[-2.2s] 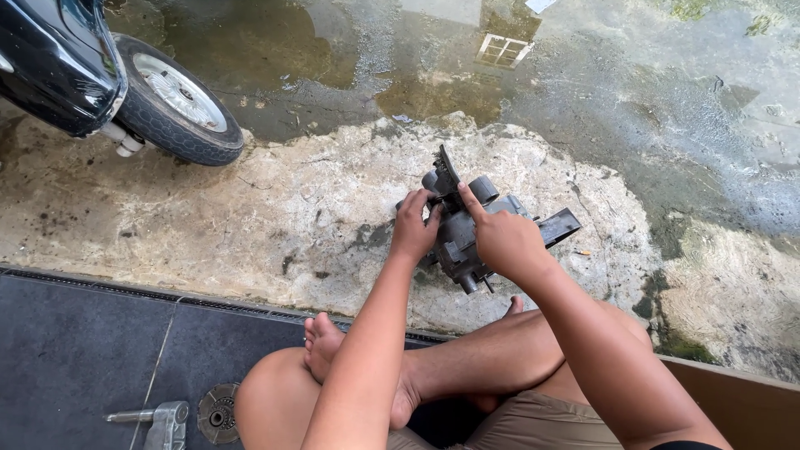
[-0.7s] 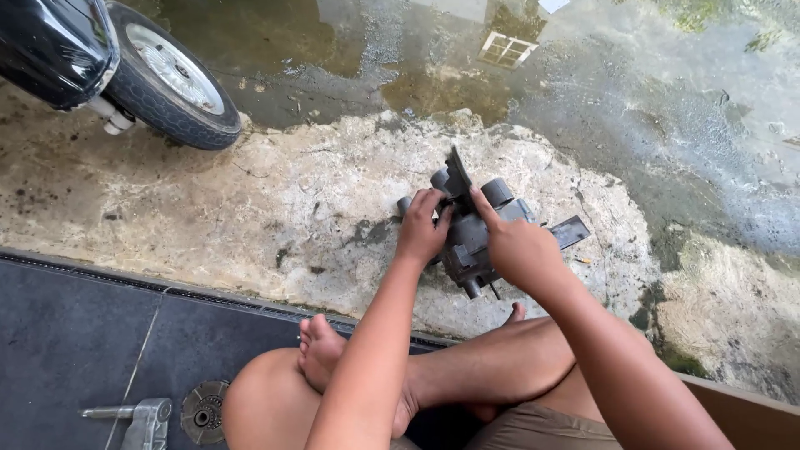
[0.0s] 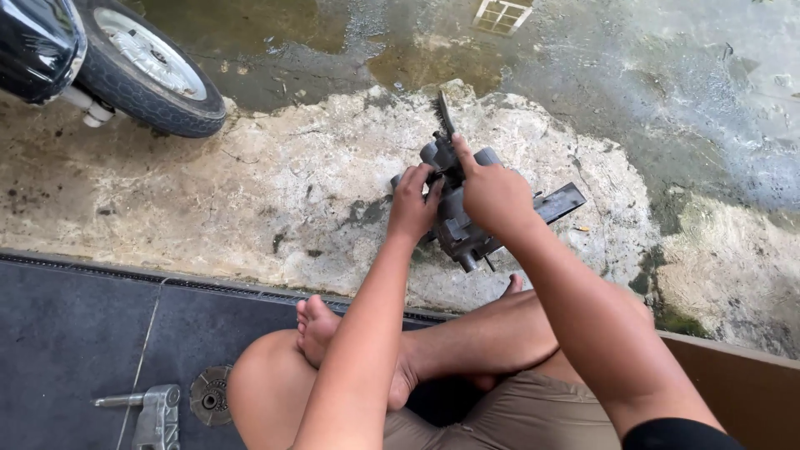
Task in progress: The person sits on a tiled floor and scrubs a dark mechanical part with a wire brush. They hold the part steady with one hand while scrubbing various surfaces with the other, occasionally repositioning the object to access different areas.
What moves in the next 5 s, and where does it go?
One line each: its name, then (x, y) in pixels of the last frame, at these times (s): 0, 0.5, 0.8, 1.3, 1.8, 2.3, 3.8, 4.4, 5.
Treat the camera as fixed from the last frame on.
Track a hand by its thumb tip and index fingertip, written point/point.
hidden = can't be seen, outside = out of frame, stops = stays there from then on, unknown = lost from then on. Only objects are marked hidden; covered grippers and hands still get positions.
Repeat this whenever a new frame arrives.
wire brush with red handle: (454, 136) (461, 142) (472, 181) (536, 222) (528, 182) (520, 172) (553, 221) (535, 182) (530, 188)
dark gray metal engine casing: (472, 214) (470, 215) (471, 216) (477, 212) (495, 220) (494, 212) (498, 209) stops
left hand: (437, 176)/(437, 173) (440, 178)/(438, 173) (439, 185)/(436, 179) (440, 181)/(439, 176) (466, 190)/(449, 160) (487, 211)/(478, 184) (516, 227)/(477, 186) (505, 220)/(476, 188) (507, 214)/(478, 191)
right hand: (468, 185)/(458, 142) (470, 192)/(465, 148) (492, 237)/(480, 189) (533, 271)/(539, 224) (521, 228)/(524, 182) (520, 218)/(515, 169) (556, 262)/(549, 221) (550, 218)/(536, 185) (541, 232)/(534, 194)

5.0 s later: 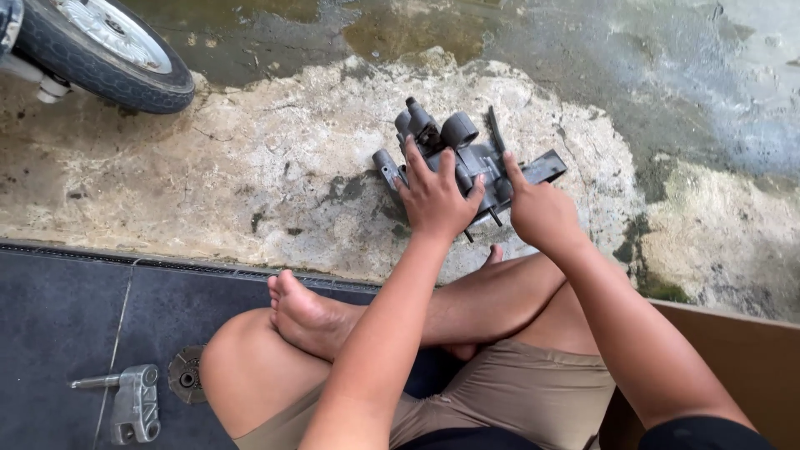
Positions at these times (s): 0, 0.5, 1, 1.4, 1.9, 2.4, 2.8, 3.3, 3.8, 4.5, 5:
right hand: (516, 198)/(509, 159) (523, 216)/(517, 169) (530, 209)/(522, 173) (530, 209)/(521, 174) (526, 196)/(519, 159) (527, 195)/(521, 161) (529, 195)/(521, 166) (513, 184)/(505, 152) (533, 199)/(526, 166) (535, 197)/(526, 169) (518, 184)/(512, 156)

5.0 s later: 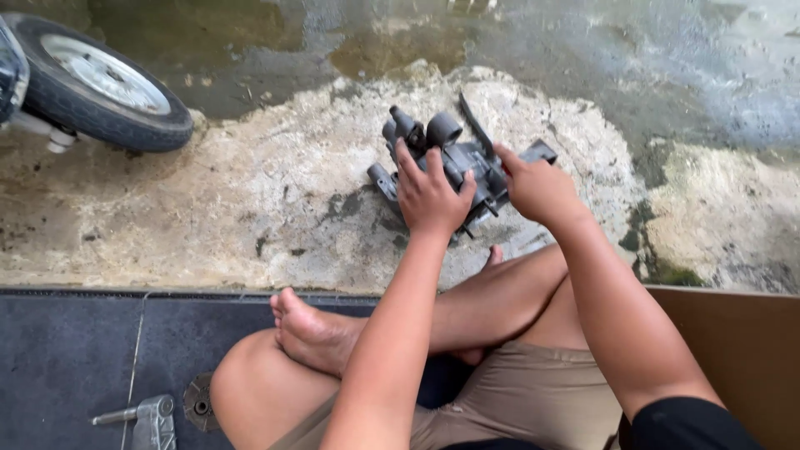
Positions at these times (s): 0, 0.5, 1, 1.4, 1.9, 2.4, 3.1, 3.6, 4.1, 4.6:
wire brush with red handle: (490, 145) (493, 144) (502, 150) (504, 152) (505, 160) (503, 140) (518, 152) (592, 149) (577, 148) (490, 166)
dark gray metal engine casing: (455, 172) (458, 169) (458, 169) (459, 169) (462, 172) (462, 170) (468, 162) (459, 174) (451, 183) (449, 182)
left hand: (468, 174)/(435, 153) (470, 173)/(436, 152) (470, 174)/(436, 152) (470, 173)/(436, 151) (465, 174)/(435, 152) (466, 170)/(436, 151) (467, 161)/(438, 143) (451, 179)/(424, 157) (438, 189)/(414, 168) (446, 188)/(420, 165)
right hand: (506, 179)/(497, 152) (511, 184)/(503, 149) (523, 179)/(512, 152) (524, 188)/(513, 155) (515, 199)/(510, 164) (495, 189)/(504, 147) (522, 195)/(523, 155) (570, 170)/(557, 169) (552, 175)/(543, 176) (494, 213)/(495, 171)

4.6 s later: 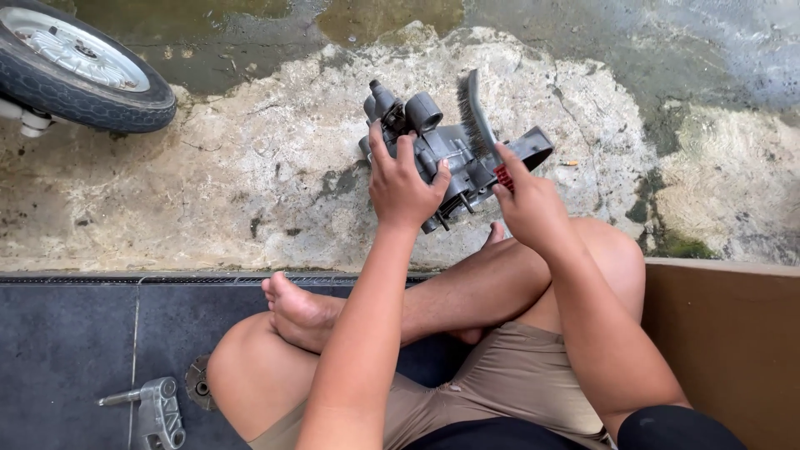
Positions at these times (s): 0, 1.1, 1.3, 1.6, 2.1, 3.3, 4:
wire brush with red handle: (488, 140) (491, 155) (487, 167) (490, 164) (486, 190) (488, 156) (491, 152)
right hand: (493, 191)/(494, 145) (472, 218)/(494, 163) (466, 226)/(491, 173) (465, 222)/(495, 170) (472, 255)/(488, 198) (497, 213)/(491, 156) (499, 219)/(489, 160)

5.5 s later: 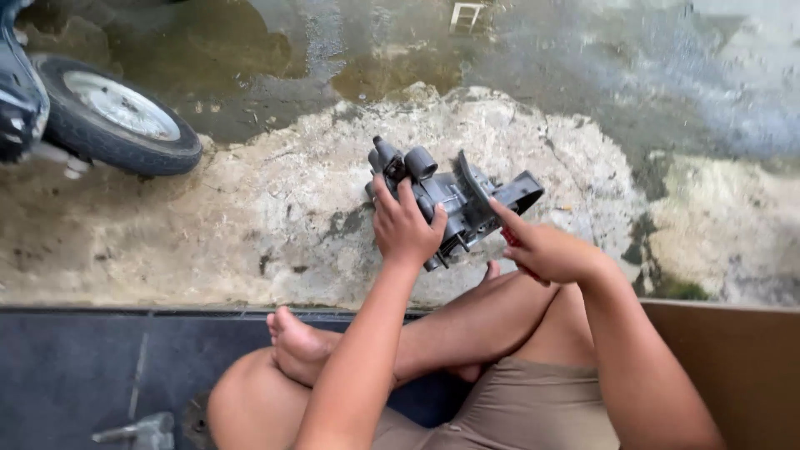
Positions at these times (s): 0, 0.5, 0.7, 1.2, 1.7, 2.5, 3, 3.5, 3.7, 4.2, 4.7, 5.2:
wire brush with red handle: (486, 200) (498, 196) (472, 171) (490, 191) (482, 183) (477, 189) (479, 192) (479, 188) (467, 167) (477, 187) (477, 183) (469, 172)
right hand: (510, 253)/(492, 211) (530, 233)/(507, 198) (492, 205)/(476, 173) (514, 232)/(496, 197) (501, 224)/(486, 187) (502, 234)/(488, 197) (508, 233)/(489, 198) (502, 227)/(485, 196) (490, 197)/(475, 170) (511, 226)/(489, 194) (506, 222)/(486, 190) (492, 206)/(478, 177)

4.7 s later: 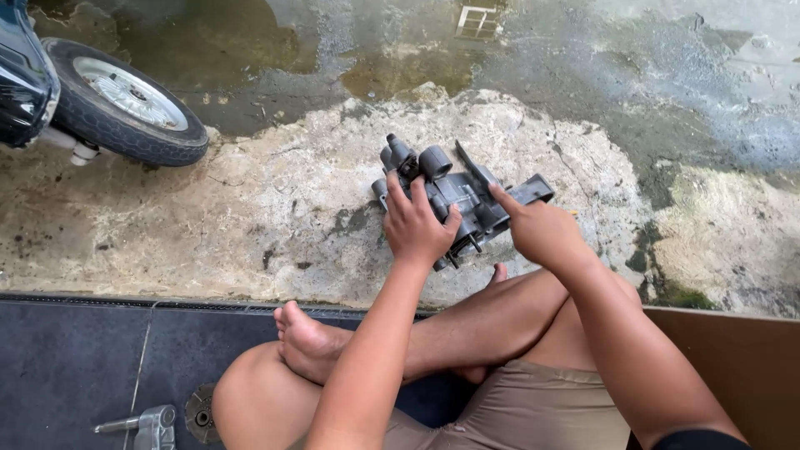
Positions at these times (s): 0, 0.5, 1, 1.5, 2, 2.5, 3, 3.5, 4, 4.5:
wire brush with red handle: (488, 185) (480, 174) (482, 174) (486, 177) (494, 189) (476, 168) (485, 176) (490, 185) (487, 181) (505, 180)
right hand: (516, 224)/(496, 192) (502, 209)/(489, 178) (513, 203)/(486, 175) (510, 206)/(491, 181) (518, 215)/(501, 191) (502, 206)/(481, 174) (506, 219)/(490, 184) (516, 220)/(498, 191) (516, 219)/(496, 185) (520, 220)/(510, 187)

